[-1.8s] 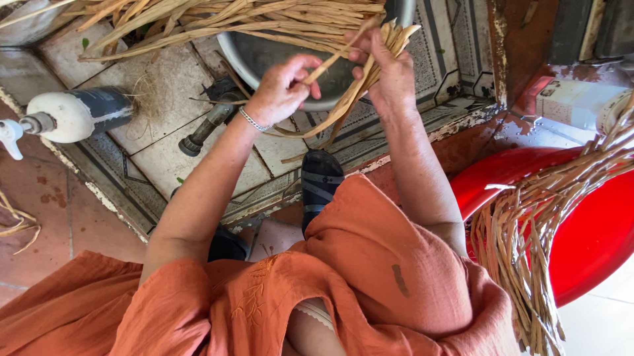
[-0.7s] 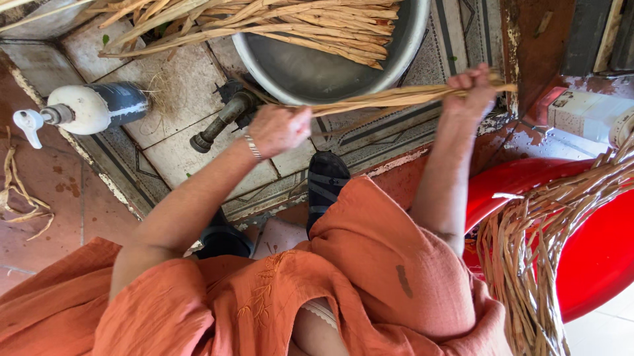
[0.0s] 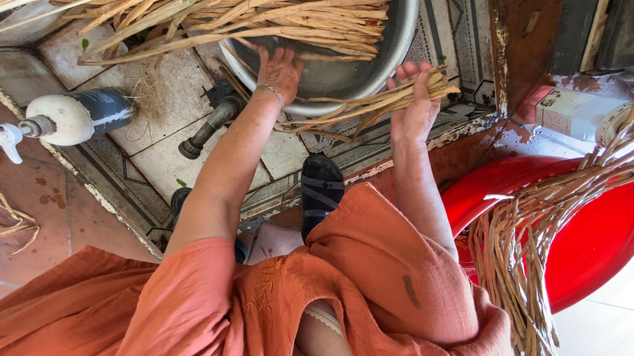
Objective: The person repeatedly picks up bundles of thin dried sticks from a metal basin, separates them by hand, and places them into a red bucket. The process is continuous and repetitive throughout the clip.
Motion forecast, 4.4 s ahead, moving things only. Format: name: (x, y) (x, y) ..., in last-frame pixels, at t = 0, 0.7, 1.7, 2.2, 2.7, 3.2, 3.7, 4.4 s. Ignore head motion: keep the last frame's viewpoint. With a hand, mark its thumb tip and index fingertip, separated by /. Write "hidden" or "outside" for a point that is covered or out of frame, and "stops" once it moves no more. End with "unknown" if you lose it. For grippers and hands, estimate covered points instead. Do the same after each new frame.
bundle of dried tan stalks: (369, 104) (358, 107) (384, 91) (401, 81) (433, 79) (370, 101) (368, 90) (361, 90)
left hand: (287, 80)/(302, 60) (326, 108)/(325, 92) (364, 118)/(358, 119) (292, 124)/(284, 131) (270, 65)/(277, 43) (270, 72)/(280, 62) (292, 106)/(294, 89) (362, 70)/(357, 86)
right hand: (428, 73)/(424, 65) (384, 61)/(382, 62) (472, 51)/(458, 49) (524, 58)/(512, 47) (512, 50)/(501, 45) (395, 54)/(391, 55) (392, 49)/(390, 49) (371, 52)/(359, 52)

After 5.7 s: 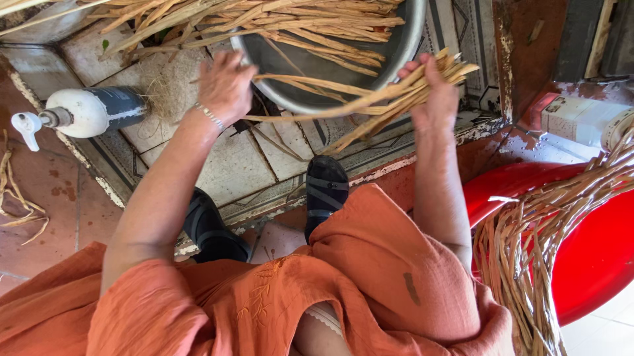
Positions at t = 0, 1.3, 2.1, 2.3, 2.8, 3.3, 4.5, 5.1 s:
bundle of dried tan stalks: (388, 104) (377, 98) (393, 95) (395, 105) (417, 93) (411, 119) (380, 105) (376, 106)
left hand: (248, 82)/(256, 71) (335, 110)/(337, 97) (383, 109)/(375, 109) (366, 133)/(358, 133) (296, 144)/(287, 147) (284, 73)/(294, 58) (363, 94)/(368, 79) (394, 75)/(386, 78)
right hand: (438, 59)/(424, 58) (410, 61)/(407, 49) (446, 57)/(431, 57) (472, 61)/(459, 61) (526, 68)/(513, 61) (481, 73)/(464, 81) (400, 61)/(399, 48) (405, 58)/(401, 53)

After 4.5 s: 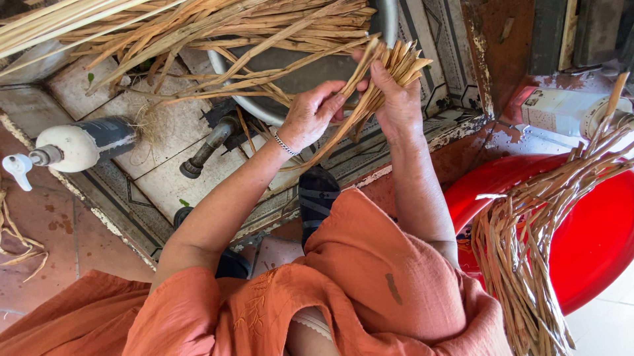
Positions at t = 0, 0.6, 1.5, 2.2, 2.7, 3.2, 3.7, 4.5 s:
bundle of dried tan stalks: (362, 107) (358, 108) (407, 83) (393, 89) (358, 96) (357, 97) (354, 95) (345, 98)
left hand: (344, 98)/(348, 83) (372, 77)/(365, 80) (317, 136)/(311, 132) (306, 83)/(311, 77) (304, 96)/(305, 78) (316, 109)/(322, 97) (310, 108)/(316, 101) (339, 73)/(335, 87)
right hand: (376, 63)/(374, 51) (381, 60)/(377, 55) (513, 35)/(496, 33) (450, 47)/(445, 42) (385, 55)/(380, 46) (387, 57)/(388, 42) (388, 54)/(389, 41) (361, 70)/(360, 54)

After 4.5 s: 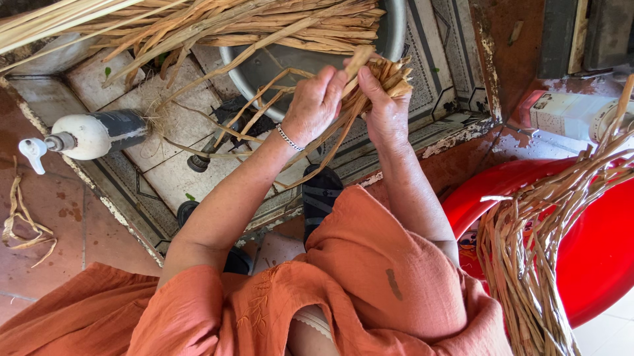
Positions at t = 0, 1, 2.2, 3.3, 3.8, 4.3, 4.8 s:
bundle of dried tan stalks: (349, 101) (393, 85) (383, 60) (324, 85) (321, 89) (317, 95) (306, 100)
left hand: (344, 75)/(340, 90) (295, 135)/(291, 141) (269, 128)/(268, 121) (295, 88)/(290, 79) (270, 112)/(267, 108) (302, 104)/(301, 87) (268, 106)/(262, 99)
right hand: (365, 72)/(365, 57) (502, 34)/(488, 33) unknown

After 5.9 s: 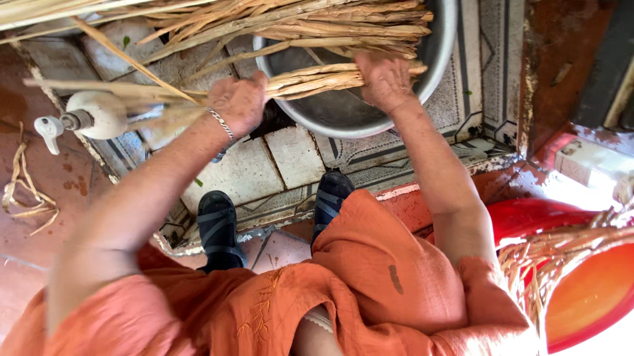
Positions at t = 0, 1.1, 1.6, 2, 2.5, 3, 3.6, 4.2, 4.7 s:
bundle of dried tan stalks: (302, 81) (507, 335) (514, 328) (516, 286) stops
small bunch of dried tan stalks: hidden (326, 61) (326, 61) (326, 61) (326, 61) (338, 52) (342, 95) (373, 97) (393, 114)
left hand: (257, 99)/(252, 92) (260, 7)/outside (260, 41)/(265, 25) (253, 48)/(258, 28) (246, 67)/(254, 48) (237, 88)/(238, 73) (336, 106)/(341, 75) (367, 115)/(367, 115) (378, 126)/(371, 122)
right hand: (370, 73)/(360, 64) outside outside (502, 327)/(545, 343) (568, 293)/(569, 293) (368, 103)/(374, 73) (373, 105)/(359, 102) (408, 84)/(401, 79) (496, 67)/(487, 59)

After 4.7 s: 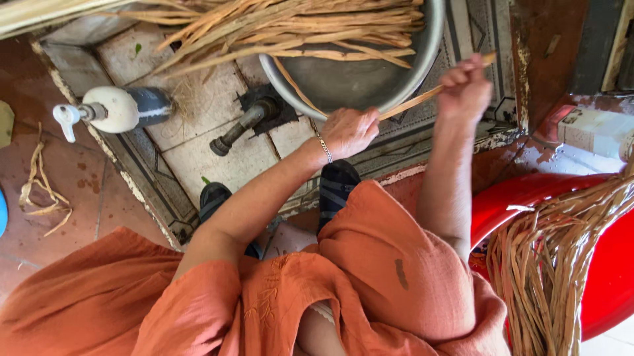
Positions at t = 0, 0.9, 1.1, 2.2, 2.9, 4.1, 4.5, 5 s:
small bunch of dried tan stalks: (391, 112) (363, 95) (352, 109) (342, 104) (341, 104) (350, 109) (375, 106) (351, 105)
left hand: (377, 122)/(370, 119) (316, 72)/(315, 64) (323, 71)/(324, 70) (369, 93)/(365, 100) (348, 103)/(348, 111) (364, 100)/(363, 114) (343, 132)/(337, 149) (236, 123)/(236, 128)
right hand: (485, 58)/(476, 51) (428, 65)/(420, 59) (415, 57)/(407, 53) (394, 62)/(375, 64) (386, 63)/(372, 57) (404, 67)/(381, 69) (476, 51)/(465, 38) (497, 68)/(481, 66)

